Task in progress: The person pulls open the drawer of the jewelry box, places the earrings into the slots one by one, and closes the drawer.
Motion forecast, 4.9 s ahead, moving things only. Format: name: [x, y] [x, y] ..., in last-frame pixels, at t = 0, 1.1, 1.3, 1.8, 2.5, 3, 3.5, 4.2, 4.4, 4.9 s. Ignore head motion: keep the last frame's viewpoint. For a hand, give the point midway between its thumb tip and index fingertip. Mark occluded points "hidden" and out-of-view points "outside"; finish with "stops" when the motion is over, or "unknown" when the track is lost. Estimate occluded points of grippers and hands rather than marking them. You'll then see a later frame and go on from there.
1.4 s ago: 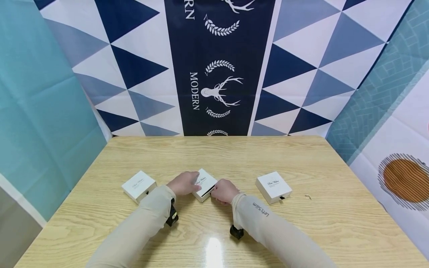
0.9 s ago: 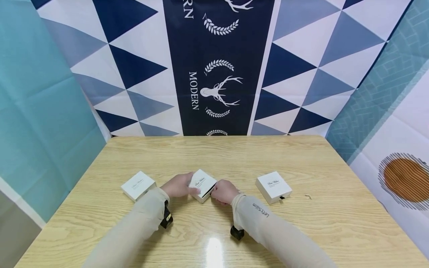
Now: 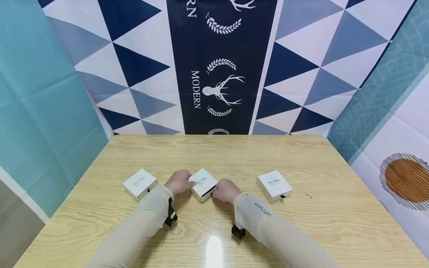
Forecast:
left hand: [201, 181] [206, 188] [202, 188] [205, 186] [209, 188] stops

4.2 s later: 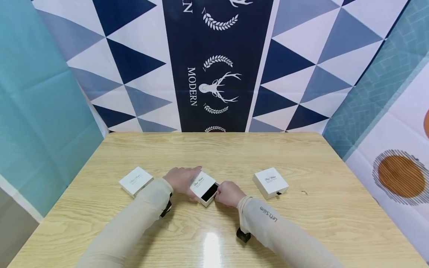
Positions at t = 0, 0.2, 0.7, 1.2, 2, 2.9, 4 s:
left hand: [206, 184] [206, 188] [207, 187] [207, 185] [206, 181] [197, 181] [201, 183]
right hand: [227, 199] [227, 199] [226, 199] [228, 198] [232, 198] [245, 188] [231, 201]

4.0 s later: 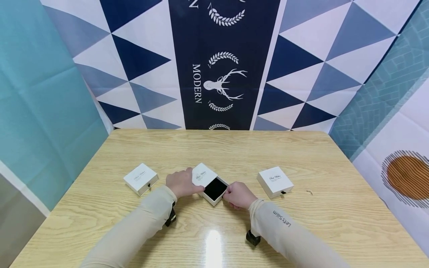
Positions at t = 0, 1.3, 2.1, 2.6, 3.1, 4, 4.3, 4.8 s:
small silver earring: hidden hidden [240, 185] [240, 185] [241, 185] [228, 194] [227, 197] [226, 200]
left hand: [204, 181] [203, 180] [198, 174] [198, 176] [198, 176] [229, 189] [232, 194] [233, 200]
right hand: [235, 199] [237, 198] [251, 188] [250, 191] [250, 191] [236, 196] [237, 200] [236, 204]

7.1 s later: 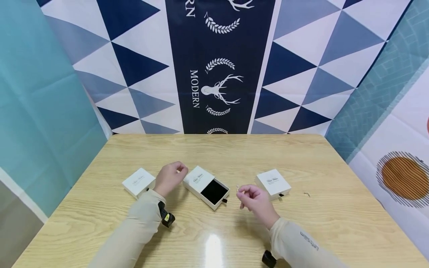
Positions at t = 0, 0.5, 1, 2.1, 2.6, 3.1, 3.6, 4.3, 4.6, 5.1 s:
small silver earring: [237, 191] [220, 183] [215, 185] [213, 188] stops
right hand: [243, 195] [228, 185] [223, 187] [222, 190] [220, 189] [220, 187] [220, 189] [219, 184] [234, 178] [245, 188]

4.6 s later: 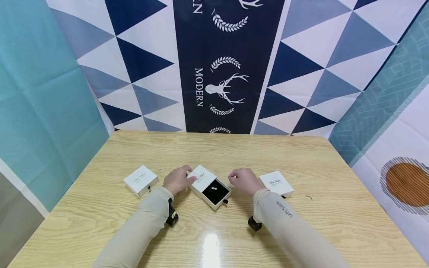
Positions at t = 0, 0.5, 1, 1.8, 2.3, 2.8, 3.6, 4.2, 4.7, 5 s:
small silver earring: hidden hidden hidden [238, 190] [236, 186] [228, 181] [226, 189] [225, 188] [229, 181] [224, 187]
left hand: [201, 174] [201, 174] [201, 174] [200, 174] [200, 179] [210, 168] [233, 191] [232, 190] [216, 175] [202, 173]
right hand: [237, 179] [248, 189] [248, 190] [248, 193] [245, 187] [235, 184] [233, 192] [231, 192] [236, 183] [233, 190]

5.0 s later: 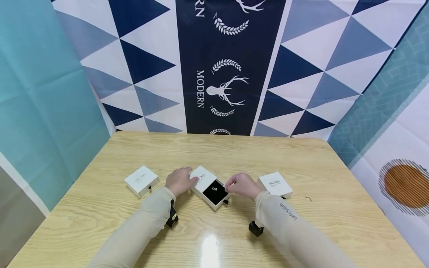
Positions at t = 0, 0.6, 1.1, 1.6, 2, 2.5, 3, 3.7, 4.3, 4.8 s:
small silver earring: [225, 187] [219, 189] [219, 192] stops
right hand: [234, 190] [228, 193] [228, 195] [227, 194] [231, 193] [239, 204] [237, 206] [234, 204] stops

